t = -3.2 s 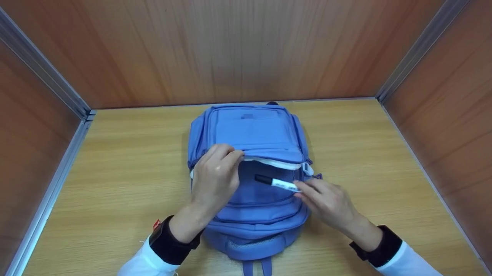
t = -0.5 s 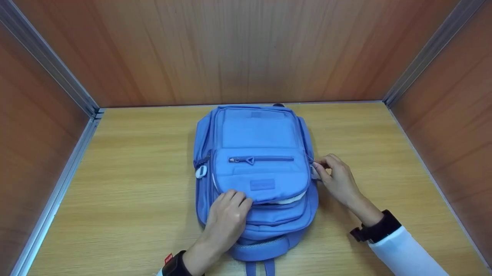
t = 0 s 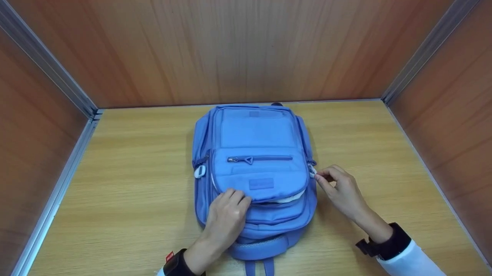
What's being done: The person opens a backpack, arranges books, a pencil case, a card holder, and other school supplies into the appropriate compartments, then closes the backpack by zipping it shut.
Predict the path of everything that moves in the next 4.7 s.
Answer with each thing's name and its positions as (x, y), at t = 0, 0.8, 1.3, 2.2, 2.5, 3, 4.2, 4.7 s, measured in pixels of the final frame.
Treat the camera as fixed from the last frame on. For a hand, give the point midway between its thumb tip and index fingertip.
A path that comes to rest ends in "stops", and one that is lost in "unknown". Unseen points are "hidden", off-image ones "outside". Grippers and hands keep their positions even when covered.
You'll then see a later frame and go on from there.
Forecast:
left hand: (240, 201) (244, 199) (248, 198) (254, 215) (260, 216) (252, 215) (192, 197) unknown
right hand: (313, 178) (303, 208) (279, 219) (254, 218) (256, 219) (266, 204) (270, 203) unknown

